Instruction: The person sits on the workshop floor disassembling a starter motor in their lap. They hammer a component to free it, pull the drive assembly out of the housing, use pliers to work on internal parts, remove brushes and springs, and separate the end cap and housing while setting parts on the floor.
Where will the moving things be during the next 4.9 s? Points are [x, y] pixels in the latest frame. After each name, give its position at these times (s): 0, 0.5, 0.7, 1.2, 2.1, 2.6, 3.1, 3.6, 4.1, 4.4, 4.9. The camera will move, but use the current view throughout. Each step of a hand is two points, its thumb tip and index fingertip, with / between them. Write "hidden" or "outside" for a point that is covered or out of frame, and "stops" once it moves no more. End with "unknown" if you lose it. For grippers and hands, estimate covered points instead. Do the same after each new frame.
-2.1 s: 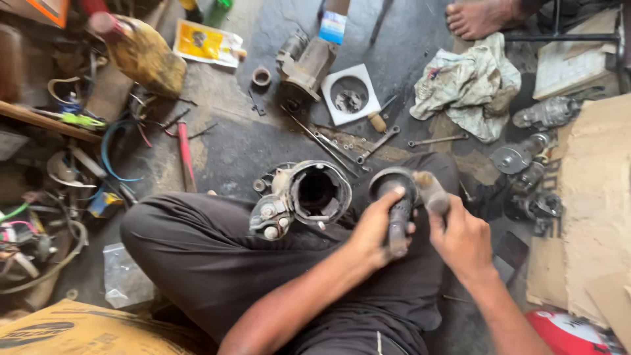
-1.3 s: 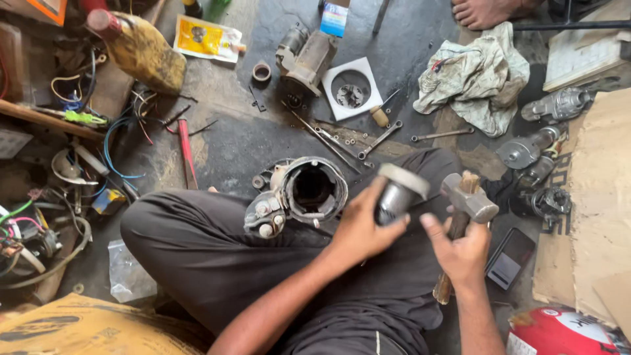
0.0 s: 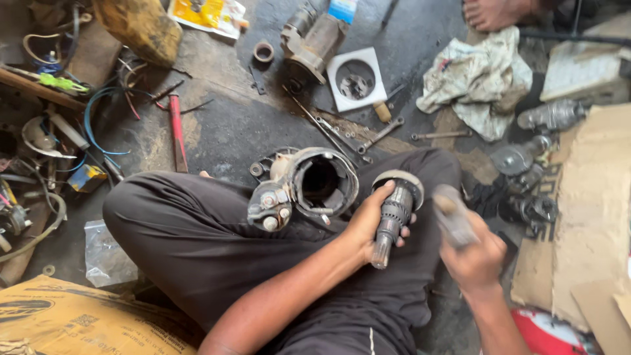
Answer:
wooden-handled hammer: [455, 222] [496, 269] [451, 210] [488, 228] [480, 218] [488, 264] [444, 206] [485, 246] [486, 206] [493, 217] [473, 244]
starter drive assembly with pinion shaft: [392, 221] [392, 218] [392, 217] [387, 206] [396, 237] [397, 224] [403, 221] [403, 221] [416, 217] [397, 239] [393, 232]
round metal gear cup: [399, 185] [397, 185] [400, 179] [398, 184] [414, 200] [406, 187] [409, 177] [414, 179] [432, 199] [423, 198] [405, 193]
left hand: [390, 182]/[411, 202] [390, 185]/[413, 206] [392, 182]/[410, 199] [405, 215]/[382, 183] [394, 195]/[419, 217] [393, 186]/[417, 207] [400, 179]/[424, 202] [405, 183]/[423, 207] [433, 235]/[410, 188] [403, 192]/[429, 222] [388, 181]/[417, 207]
right hand: [450, 231]/[464, 215] [452, 230]/[464, 220] [441, 221]/[454, 213] [455, 228]/[471, 221] [461, 226]/[458, 222] [454, 234]/[467, 222] [446, 225]/[461, 205] [456, 226]/[470, 209] [436, 216]/[463, 196] [435, 214]/[444, 205] [453, 236]/[470, 225]

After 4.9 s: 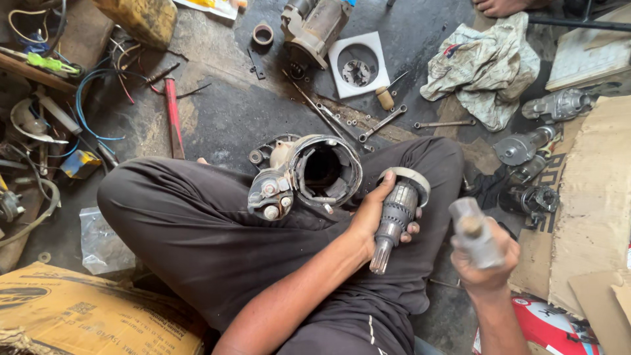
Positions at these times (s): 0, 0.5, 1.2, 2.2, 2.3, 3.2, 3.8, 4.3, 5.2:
wooden-handled hammer: [475, 235] [444, 198] [421, 321] [392, 291] stops
starter drive assembly with pinion shaft: [393, 222] [399, 225] [412, 256] [417, 263] [413, 259] [387, 249] [395, 251] [393, 254] [390, 247]
round metal gear cup: [406, 182] [408, 166] [287, 112] stops
left hand: [389, 170]/[418, 197] [397, 171]/[421, 197] [420, 287]/[439, 217] [417, 281]/[448, 203] [414, 281]/[445, 201] [380, 264]/[416, 199] [395, 239]/[435, 223] [388, 243]/[428, 219] [375, 247]/[412, 209]
right hand: [454, 226]/[471, 215] [446, 214]/[461, 200] [402, 288]/[395, 278] [430, 280]/[438, 255] [432, 278]/[433, 259] [398, 270]/[401, 254] [406, 243]/[406, 231] [402, 241]/[407, 231] [399, 266]/[408, 254]

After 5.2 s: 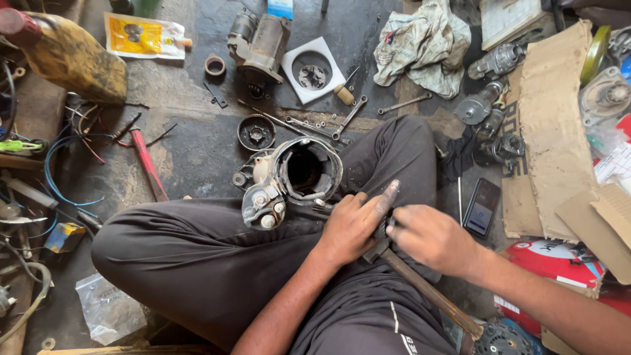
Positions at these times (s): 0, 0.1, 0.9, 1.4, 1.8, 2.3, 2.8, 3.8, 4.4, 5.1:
starter drive assembly with pinion shaft: [385, 228] [387, 229] [374, 213] [373, 214] [373, 213] [369, 214] [368, 213] [364, 205] [366, 153] [316, 112]
left hand: [371, 233]/[393, 186] [371, 232]/[395, 187] [387, 226]/[350, 161] [387, 228]/[359, 164] [380, 228]/[356, 167] [375, 230]/[363, 169] [375, 225]/[362, 168] [377, 217]/[361, 173] [419, 228]/[383, 174] [285, 209]/[258, 178]
right hand: [397, 242]/[402, 229] [399, 224]/[402, 220] [381, 228]/[389, 199] [376, 221]/[395, 208] [371, 217]/[383, 199] [372, 210]/[386, 205] [371, 212]/[390, 210] [378, 225]/[390, 180] [387, 138]/[354, 160] [311, 126]/[323, 96]

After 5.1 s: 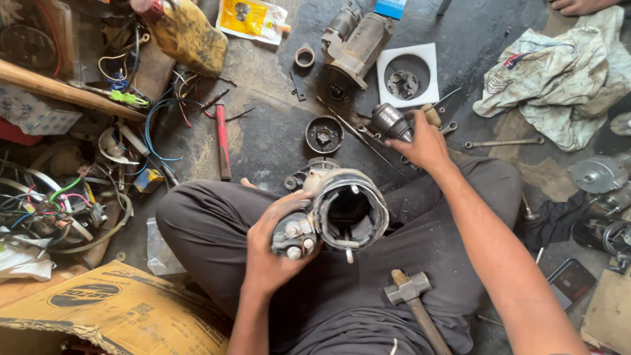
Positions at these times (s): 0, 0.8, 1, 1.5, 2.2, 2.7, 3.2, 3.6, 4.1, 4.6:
wooden-handled hammer: [417, 309] [417, 309] [417, 309] [417, 309] [413, 309] [434, 232] [422, 206] [401, 206] [405, 199] [456, 208]
starter motor housing with solenoid: [333, 209] [323, 221] [324, 222] [327, 214] [328, 215] [321, 179] [326, 183] [328, 185] [324, 188] [331, 197]
left hand: [324, 235]/[306, 199] [299, 238]/[293, 195] [297, 242]/[287, 200] [304, 239]/[291, 181] [326, 245]/[328, 168] [326, 212]/[274, 145] [336, 215]/[285, 141] [337, 216]/[289, 144] [340, 215]/[274, 123] [335, 228]/[287, 161]
right hand: [386, 140]/[410, 112] [330, 263]/[353, 178] [329, 260]/[356, 187] [338, 248]/[338, 169] [404, 318]/[428, 303] [427, 260]/[431, 246] [396, 207]/[409, 200] [391, 205]/[407, 191] [390, 207]/[397, 195] [417, 207]/[429, 196]

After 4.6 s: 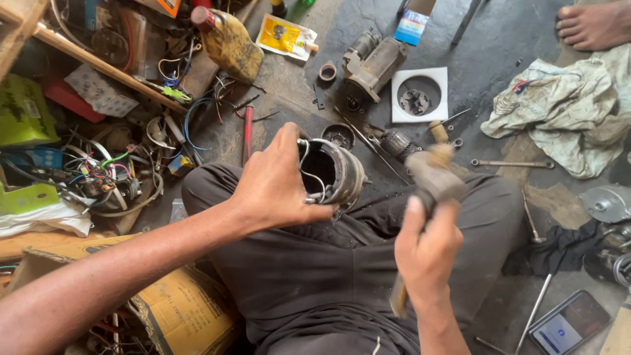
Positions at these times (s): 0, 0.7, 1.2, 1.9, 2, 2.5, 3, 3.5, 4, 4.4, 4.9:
wooden-handled hammer: [432, 187] [413, 191] [421, 285] [396, 311] stops
starter motor housing with solenoid: [328, 175] [324, 176] [327, 178] [320, 180] [321, 180] [327, 181] [326, 180] [339, 178] [338, 177] [341, 175] [333, 180]
screwdriver with tan handle: [439, 129] [439, 129] [439, 129] [435, 129] [439, 125] [397, 240] [366, 253] [402, 226] [383, 244] [317, 266] [377, 205]
left hand: [330, 205]/[295, 142] [326, 206]/[297, 142] [308, 211]/[327, 143] [319, 216]/[325, 143] [320, 214]/[323, 142] [320, 217]/[327, 145] [325, 212]/[327, 140] [342, 214]/[340, 141] [346, 215]/[338, 139] [351, 211]/[340, 134] [339, 182]/[370, 133]
right hand: [408, 199]/[421, 191] [389, 200]/[401, 187] [406, 299]/[410, 297] [420, 129]/[438, 107] [424, 126]/[441, 113] [379, 218]/[378, 204] [347, 252]/[342, 245] [386, 211]/[386, 198] [367, 226]/[365, 213] [310, 258]/[304, 247] [342, 225]/[376, 177]

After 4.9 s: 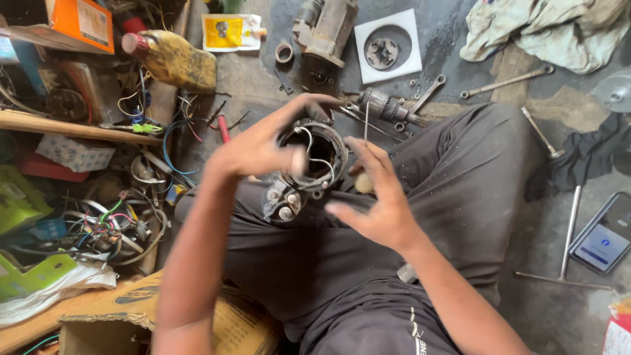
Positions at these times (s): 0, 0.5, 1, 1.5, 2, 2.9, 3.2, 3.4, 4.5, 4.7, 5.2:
starter motor housing with solenoid: [309, 166] [289, 158] [284, 142] [310, 138] [297, 144] [285, 163] [286, 163] [282, 164] [299, 155] [308, 154] [291, 152]
screwdriver with tan handle: [365, 176] [252, 141] [213, 180] [130, 175] [142, 185] [147, 207] [129, 208] [141, 190] [162, 128] [153, 141] [125, 197]
left hand: [310, 167]/[333, 104] [231, 112]/[278, 102] [228, 108]/[264, 93] [255, 107]/[274, 95] [246, 122]/[274, 101] [228, 161]/[245, 129] [229, 164]/[244, 131] [230, 162]/[245, 130] [239, 147]/[257, 120] [246, 142]/[260, 123] [238, 148]/[255, 120]
right hand: [334, 208]/[355, 147] [292, 162]/[298, 107] [333, 179]/[330, 164] [310, 162]/[312, 151] [325, 175]/[323, 166] [301, 183]/[295, 171] [295, 180]/[291, 166] [291, 169]/[289, 154] [285, 125]/[283, 116] [291, 134]/[288, 122] [289, 170]/[285, 157]

